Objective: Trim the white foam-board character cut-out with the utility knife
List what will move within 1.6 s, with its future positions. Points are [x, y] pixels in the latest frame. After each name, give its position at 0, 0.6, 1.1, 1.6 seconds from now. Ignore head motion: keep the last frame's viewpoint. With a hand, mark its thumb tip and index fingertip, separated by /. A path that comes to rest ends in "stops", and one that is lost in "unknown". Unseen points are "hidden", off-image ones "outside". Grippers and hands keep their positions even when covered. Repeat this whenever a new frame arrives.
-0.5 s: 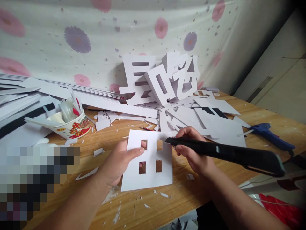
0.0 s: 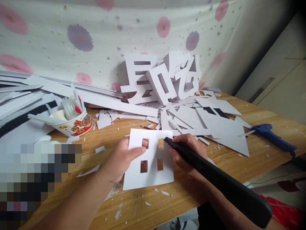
right hand: [173, 149]/[174, 145] [171, 152]/[171, 149] [171, 155]/[171, 150] [171, 150]/[172, 146]

